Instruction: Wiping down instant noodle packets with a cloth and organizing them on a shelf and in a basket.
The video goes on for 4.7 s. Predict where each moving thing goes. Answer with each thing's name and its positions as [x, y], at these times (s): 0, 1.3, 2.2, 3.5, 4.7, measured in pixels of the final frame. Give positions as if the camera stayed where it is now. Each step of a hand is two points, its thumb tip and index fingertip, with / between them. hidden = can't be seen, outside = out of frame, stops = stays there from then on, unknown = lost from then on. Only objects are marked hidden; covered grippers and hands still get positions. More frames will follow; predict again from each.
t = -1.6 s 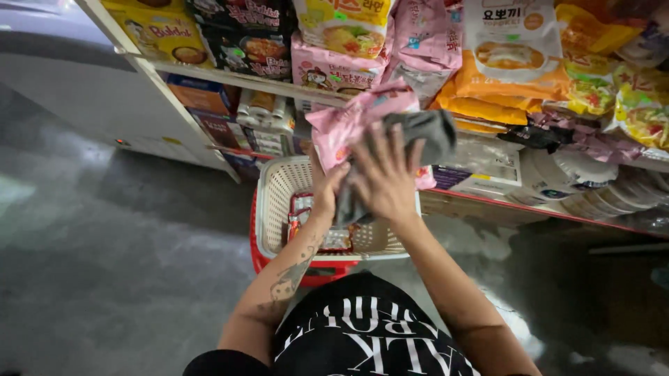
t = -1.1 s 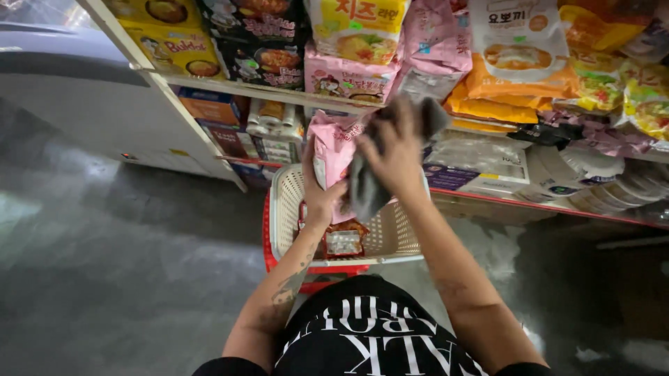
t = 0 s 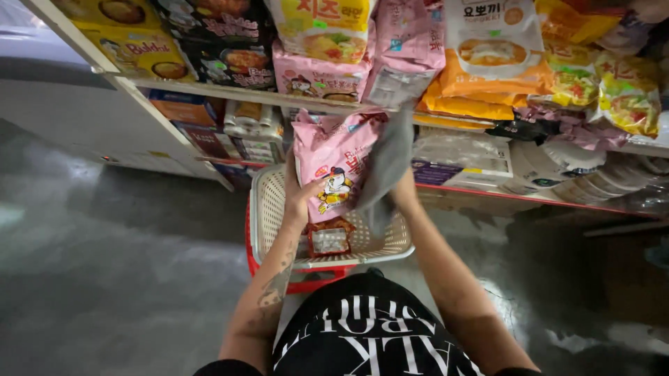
pink Buldak noodle multipack: [334, 163] [336, 160] [335, 185] [345, 179] [351, 199]
grey cloth: [387, 169] [377, 160] [380, 153] [394, 164] [399, 170]
left hand: [317, 184]/[292, 143] [321, 170]/[336, 163] [295, 175]/[308, 155] [340, 172]/[340, 151] [339, 193]/[342, 164]
right hand: [382, 172]/[384, 152] [369, 168]/[387, 130] [377, 137]/[367, 128] [395, 166]/[380, 157] [389, 163]/[386, 154]

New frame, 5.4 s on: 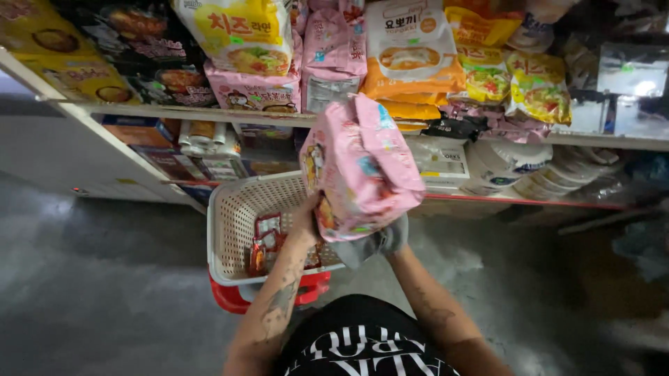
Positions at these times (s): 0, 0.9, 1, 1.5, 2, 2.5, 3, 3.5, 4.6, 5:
pink Buldak noodle multipack: [361, 169] [318, 177] [316, 177] [328, 178] [323, 182] [338, 185] [348, 206] [341, 179] [333, 170] [339, 162]
grey cloth: [368, 244] [367, 168] [370, 162] [391, 151] [385, 155] [382, 156] [376, 160] [352, 182] [394, 218] [393, 216]
left hand: [308, 188]/[325, 181] [293, 189]/[305, 181] [295, 188]/[294, 175] [302, 189]/[287, 168] [300, 190]/[278, 163] [290, 199]/[268, 159] [341, 162]/[340, 160] [326, 147]/[328, 144] [277, 186]/[281, 144] [302, 185]/[276, 152]
right hand: [364, 214]/[362, 197] [355, 189]/[367, 176] [356, 186]/[370, 185] [384, 161]/[387, 159] [355, 165]/[382, 165] [378, 172]/[381, 172] [390, 175]/[386, 168] [337, 209]/[339, 193] [389, 186]/[380, 176] [397, 175]/[389, 161]

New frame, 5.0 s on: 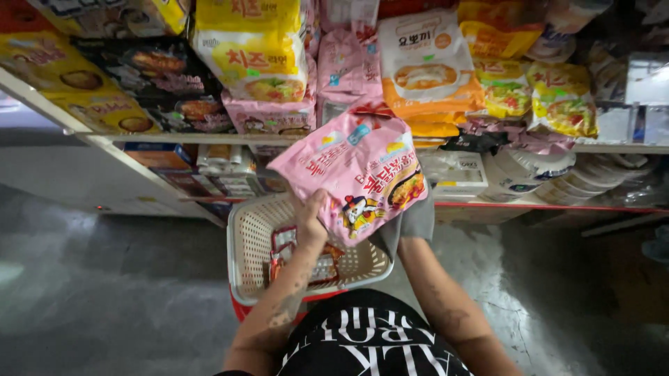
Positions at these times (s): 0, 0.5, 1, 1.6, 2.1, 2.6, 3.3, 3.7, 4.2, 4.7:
pink Buldak noodle multipack: [355, 172] [413, 84] [388, 40] [449, 17] [430, 2] outside outside outside outside outside
grey cloth: [410, 222] [409, 199] [431, 114] [431, 115] [404, 72] outside outside outside [389, 6] [400, 19]
left hand: [321, 197]/[294, 166] [397, 169]/[344, 104] [387, 86]/[344, 46] [419, 75]/[382, 29] [410, 36]/outside outside outside outside [399, 2]/outside outside
right hand: [412, 182]/[403, 169] [438, 150]/[417, 138] [427, 88]/[430, 76] [461, 89]/[449, 73] [450, 37]/[445, 31] outside outside outside outside outside

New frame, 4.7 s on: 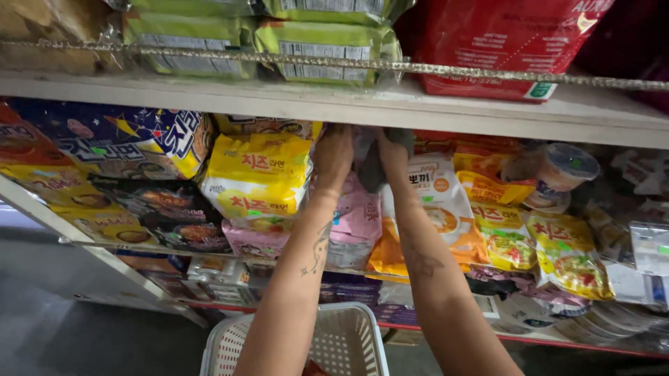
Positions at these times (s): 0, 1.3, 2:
grey cloth: [380, 159] [372, 172] [376, 215]
left hand: [350, 133]/[347, 126] [345, 196]/[341, 168] [346, 230]/[342, 208]
right hand: [384, 142]/[380, 129] [344, 189]/[361, 189] [356, 216]/[364, 219]

